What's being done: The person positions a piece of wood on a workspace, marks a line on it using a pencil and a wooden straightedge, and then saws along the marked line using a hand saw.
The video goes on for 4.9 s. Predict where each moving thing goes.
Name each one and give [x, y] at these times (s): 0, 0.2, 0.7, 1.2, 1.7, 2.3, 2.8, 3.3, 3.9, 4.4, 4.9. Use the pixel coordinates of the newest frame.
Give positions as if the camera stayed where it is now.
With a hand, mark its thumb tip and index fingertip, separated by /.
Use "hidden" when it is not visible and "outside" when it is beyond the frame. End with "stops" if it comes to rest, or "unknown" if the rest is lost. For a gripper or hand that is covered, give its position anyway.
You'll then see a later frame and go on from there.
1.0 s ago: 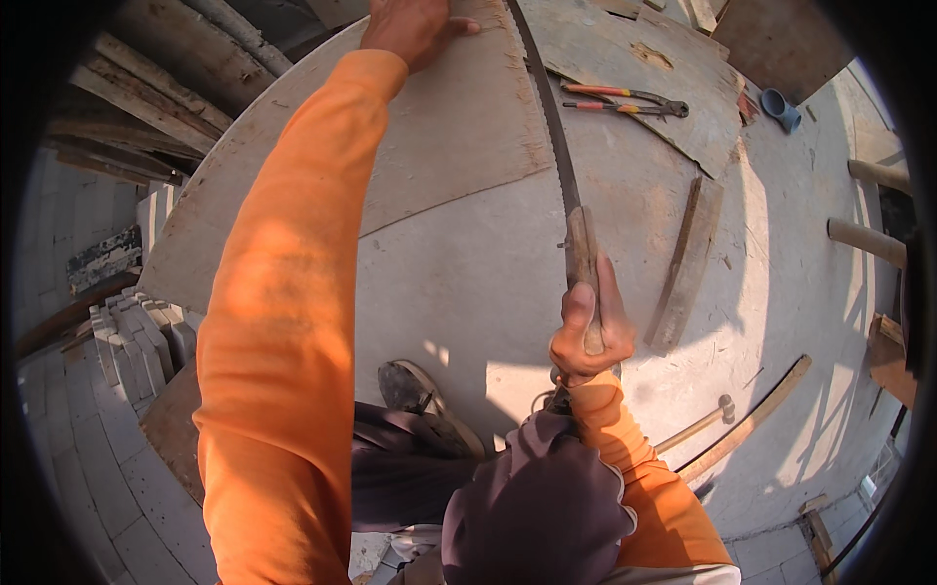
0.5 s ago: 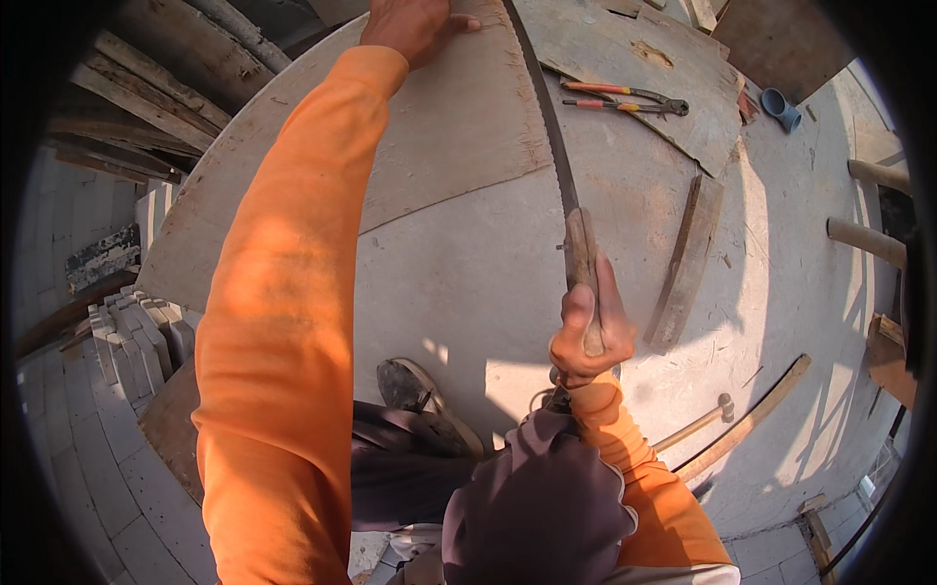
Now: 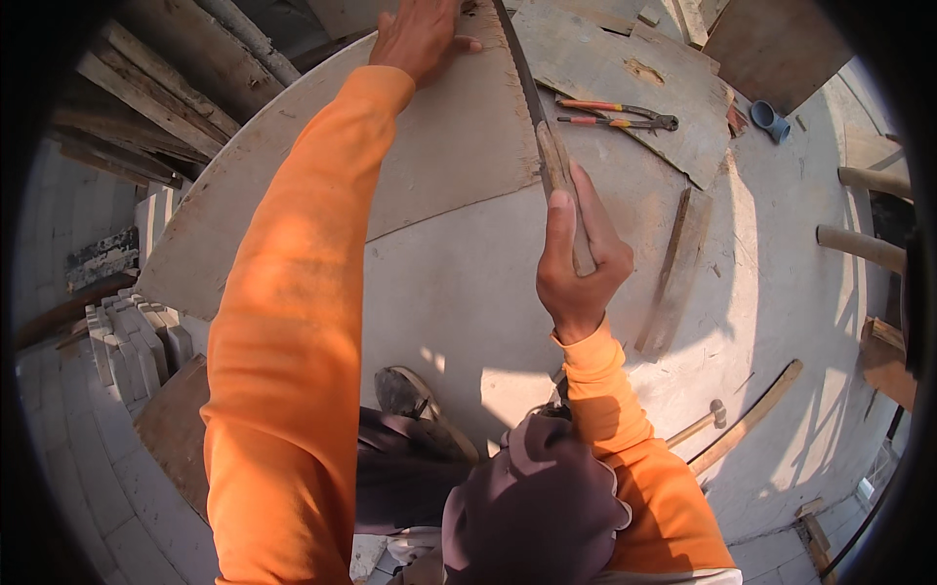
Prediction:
hand saw with wooden handle: [536, 110] [546, 175] [538, 153] [540, 138] [531, 111] [523, 84] [530, 119] [658, 219] [749, 328] stops
large plywood sheet: [398, 164] [393, 166] [393, 164] [392, 165] [393, 163] [390, 164] [386, 166] [404, 159] [435, 162] [470, 179] [488, 172]
short grey wooden plank: [676, 275] [676, 275] [676, 275] [676, 275] [676, 275] [676, 275] [676, 275] [676, 275] [676, 275] [648, 252] [587, 287]
left hand: [466, 39]/outside [457, 43]/[451, 0] [460, 40]/[455, 1] [464, 39]/[458, 1] [461, 41]/[458, 3] [464, 40]/[458, 1] [456, 38]/outside [470, 39]/outside [451, 26]/[414, 40] [503, 2]/[470, 25] outside/[516, 28]
right hand: [561, 211]/[580, 175] [559, 276]/[576, 244] [551, 238]/[571, 206] [552, 216]/[570, 182] [540, 183]/[561, 149] [532, 168]/[555, 128] [539, 212]/[562, 176] [642, 352]/[660, 327] [681, 355]/[721, 351] [614, 311]/[655, 291] [568, 305]/[604, 273]

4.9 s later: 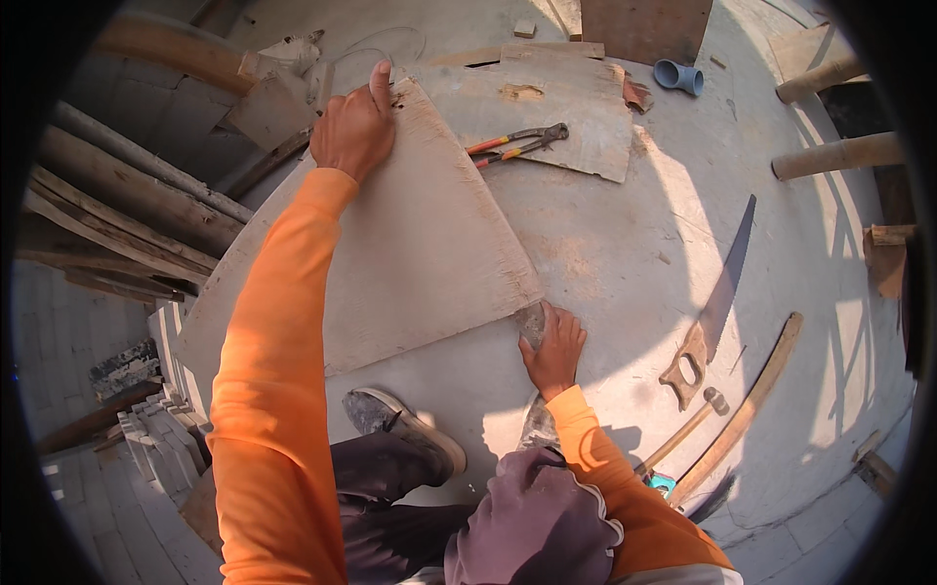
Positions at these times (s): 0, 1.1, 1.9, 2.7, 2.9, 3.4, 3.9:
hand saw with wooden handle: [717, 307] [696, 294] [723, 332] [714, 327] stops
large plywood sheet: [373, 256] [411, 299] [419, 301] [428, 298] [438, 299] [477, 313] [477, 313]
short grey wooden plank: [530, 319] [571, 370] [571, 370] hidden hidden hidden hidden
left hand: [386, 65]/[375, 115] [466, 129]/[460, 166] [440, 162]/[428, 164] [337, 230]/[328, 250] [355, 234]/[347, 248] [348, 248]/[334, 245] [418, 228]/[410, 222]
right hand: [523, 339]/[547, 300] [671, 385]/[670, 371] [678, 378]/[700, 379] [567, 276]/[571, 313] [591, 262]/[595, 300] [609, 300]/[625, 294] [714, 439]/[734, 442]

